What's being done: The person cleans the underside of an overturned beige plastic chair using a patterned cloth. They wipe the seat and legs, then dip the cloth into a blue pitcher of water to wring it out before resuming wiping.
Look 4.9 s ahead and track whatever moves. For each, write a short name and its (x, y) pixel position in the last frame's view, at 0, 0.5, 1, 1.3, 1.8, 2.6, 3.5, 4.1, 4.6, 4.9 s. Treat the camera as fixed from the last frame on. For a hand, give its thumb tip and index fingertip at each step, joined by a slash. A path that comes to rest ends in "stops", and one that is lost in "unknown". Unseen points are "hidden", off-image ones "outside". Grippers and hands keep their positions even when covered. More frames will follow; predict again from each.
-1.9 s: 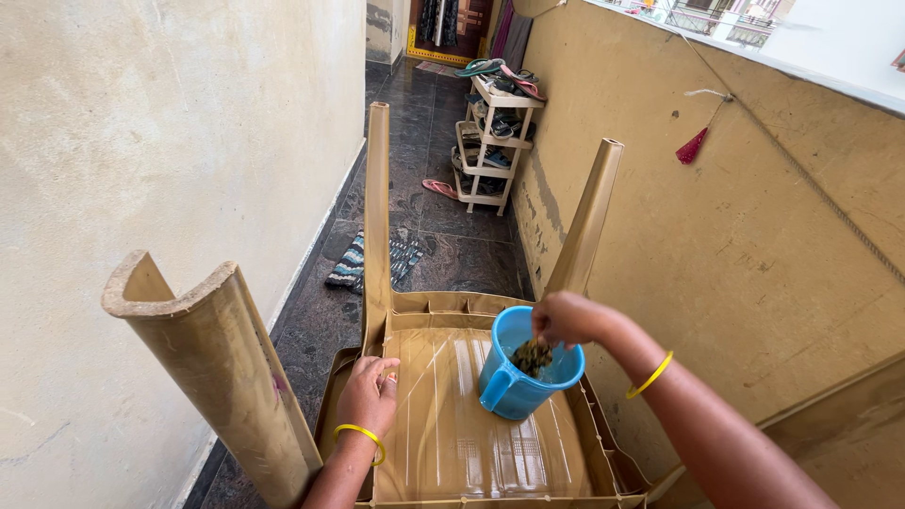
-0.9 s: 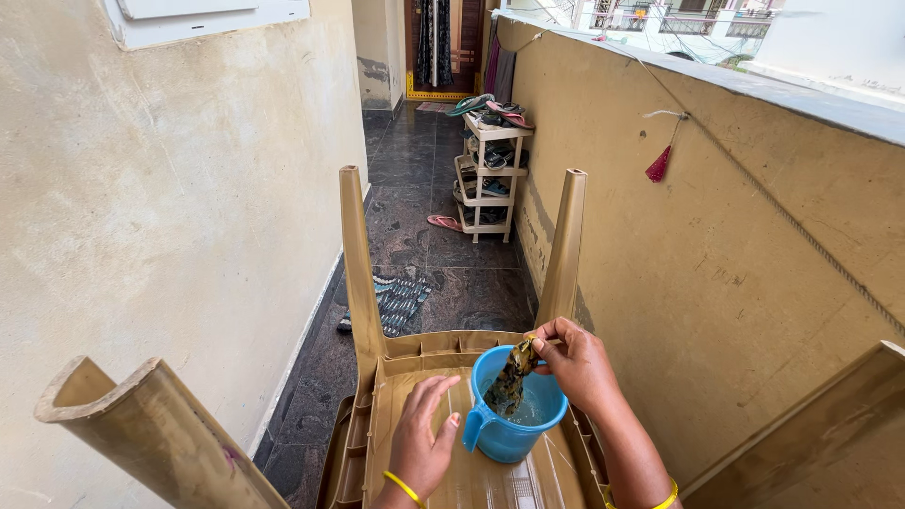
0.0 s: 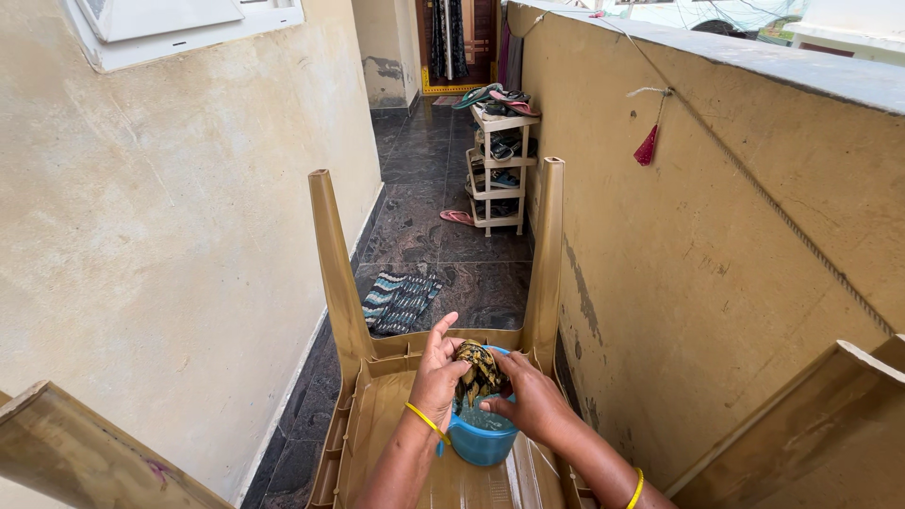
yellow and black patterned cloth: (477, 370) (469, 345) (486, 366) (491, 369) (503, 372) (501, 363) (500, 361) (513, 379) (501, 355) (507, 367)
left hand: (468, 365)/(455, 314) (444, 338)/(436, 296) (467, 356)/(473, 315) (493, 365)/(498, 321) (496, 360)/(495, 330) (502, 378)/(508, 341) (483, 359)/(489, 358) (505, 393)/(510, 366) (480, 359)/(484, 367) (497, 366)/(500, 377)
right hand: (485, 409)/(491, 344) (493, 398)/(496, 366) (515, 370)/(512, 358) (504, 382)/(504, 344) (513, 372)/(511, 354) (521, 375)/(520, 354) (521, 371)/(520, 336) (519, 358)/(533, 383) (513, 380)/(505, 336) (505, 390)/(507, 348)

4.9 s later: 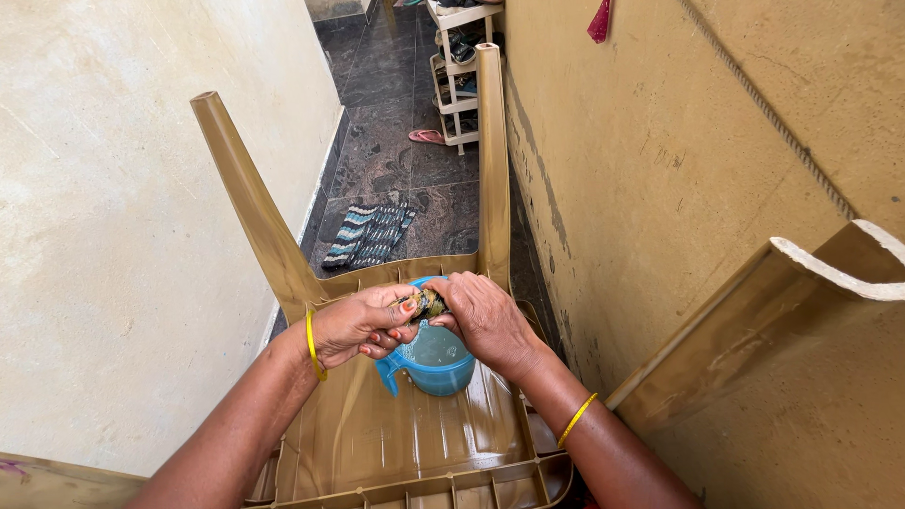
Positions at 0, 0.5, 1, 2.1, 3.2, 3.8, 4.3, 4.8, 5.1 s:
yellow and black patterned cloth: (427, 303) (428, 295) (429, 290) (406, 282) (387, 352) stops
blue plastic pitcher: (436, 349) (436, 349) (436, 349) (436, 349) (442, 332) outside outside outside hidden
left hand: (413, 303)/(423, 313) (435, 316)/(440, 297) (433, 300)/(420, 286) (403, 303)/(386, 290) (380, 434)/(384, 405) (373, 432)/(374, 425) (380, 405)/(385, 388) (346, 384)/(354, 366) (348, 379)/(353, 365)
right hand: (428, 327)/(427, 282) (437, 289)/(446, 300) (438, 276)/(444, 304) (440, 286)/(434, 308) (440, 365)/(443, 340) outside outside outside (381, 329)/(378, 308)

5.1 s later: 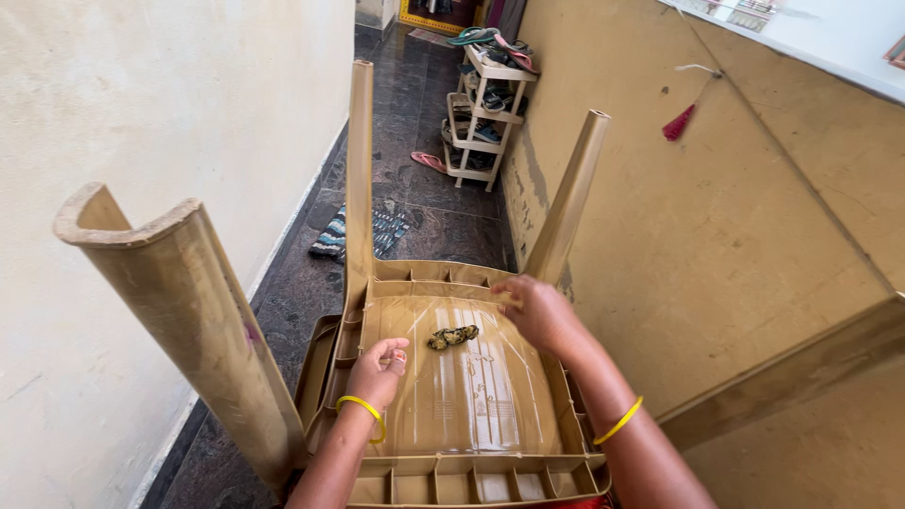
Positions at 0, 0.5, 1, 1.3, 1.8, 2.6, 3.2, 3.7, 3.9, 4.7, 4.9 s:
yellow and black patterned cloth: (452, 336) (439, 348) (439, 368) (431, 364) (467, 358) (413, 355) (448, 344) (423, 356) (432, 372) (470, 369) (448, 369)
left hand: (404, 353)/(407, 342) (420, 367)/(417, 344) (417, 349)/(422, 362) (403, 351)/(410, 362) (438, 373)/(437, 366) (394, 351)/(392, 328) (406, 343)/(404, 343) (402, 337)/(411, 337) (395, 334)/(403, 338) (390, 366)/(406, 336) (371, 354)/(379, 326)
right hand: (497, 309)/(492, 291) (459, 345)/(461, 346) (463, 384)/(464, 373) (456, 389)/(459, 364) (475, 365)/(473, 363) (480, 367)/(485, 373) (496, 349)/(497, 353) (454, 386)/(465, 371) (461, 380)/(463, 377) (532, 338)/(542, 314) (474, 373)/(487, 354)

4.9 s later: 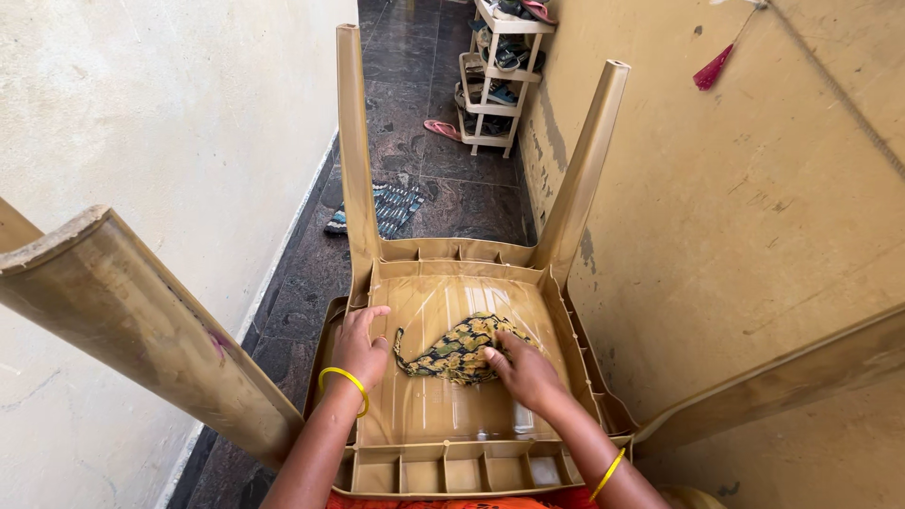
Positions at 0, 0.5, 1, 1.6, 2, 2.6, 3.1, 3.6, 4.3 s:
yellow and black patterned cloth: (461, 351) (398, 383) (492, 290) (422, 377) (467, 381) (547, 421) (426, 394) (517, 380) (527, 311)
left hand: (379, 341)/(384, 312) (388, 330)/(385, 310) (395, 340)/(393, 320) (412, 349)/(418, 323) (403, 340)/(409, 317) (406, 337)/(415, 318) (389, 326)/(397, 306) (500, 426)/(515, 412) (533, 360)/(542, 346)
right hand: (488, 354)/(501, 332) (412, 421)/(387, 411) (493, 293)/(493, 279) (431, 407)/(425, 372) (495, 390)/(473, 387) (496, 417)/(528, 432) (452, 388)/(448, 383) (553, 336)/(553, 324) (560, 315)/(558, 304)

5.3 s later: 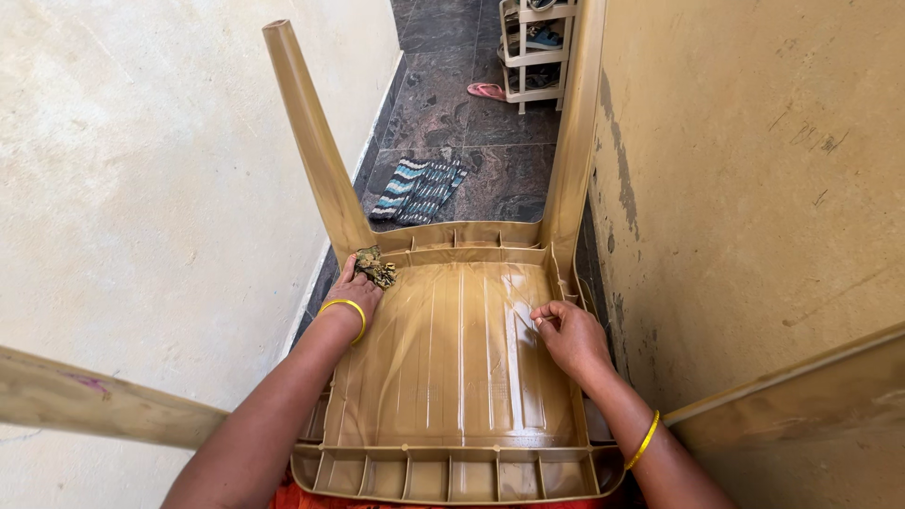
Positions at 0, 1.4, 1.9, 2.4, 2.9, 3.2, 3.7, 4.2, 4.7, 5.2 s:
yellow and black patterned cloth: (373, 269) (434, 282) (517, 299) (549, 399) (385, 416) (504, 365) (556, 389) (390, 394) (509, 380) (478, 340)
left hand: (373, 305)/(374, 295) (462, 317)/(459, 285) (551, 365)/(557, 335) (572, 431)/(550, 436) (416, 405)/(409, 402) (439, 333)/(439, 311) (578, 458)/(566, 439) (371, 427)/(356, 410) (517, 425)/(531, 407) (414, 344)/(421, 320)
right hand: (542, 323)/(538, 319) (543, 308)/(544, 301) (549, 303)/(547, 296) (547, 306)/(544, 301) (545, 320)/(542, 316) (547, 314)/(545, 310) (548, 305)/(546, 299) (545, 313)/(540, 307) (545, 316)/(539, 312) (548, 299)/(545, 291)

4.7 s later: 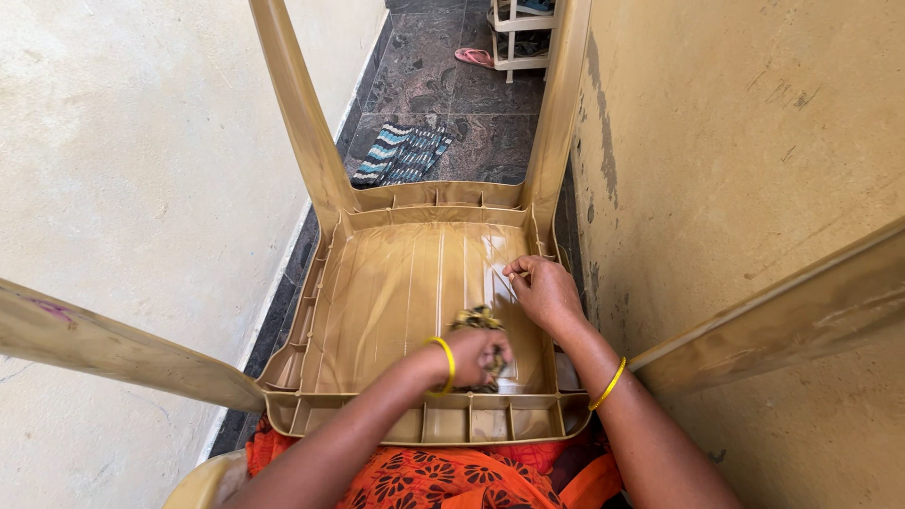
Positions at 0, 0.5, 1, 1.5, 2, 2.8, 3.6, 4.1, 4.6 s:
yellow and black patterned cloth: (481, 339) (452, 301) (443, 296) (429, 312) (374, 318) (510, 229) (532, 368) (394, 349) (483, 292)
left hand: (486, 381)/(500, 364) (390, 302)/(397, 279) (341, 311)/(336, 279) (349, 308)/(342, 276) (347, 288)/(340, 271) (352, 302)/(345, 278) (348, 289)/(335, 266) stops
right hand: (517, 277)/(511, 273) (520, 260)/(517, 252) (413, 337)/(405, 318) (406, 285)/(398, 273) (345, 365)/(341, 339) (496, 246)/(507, 240) (492, 383)/(490, 379) (382, 330)/(377, 329) (446, 292)/(481, 262)

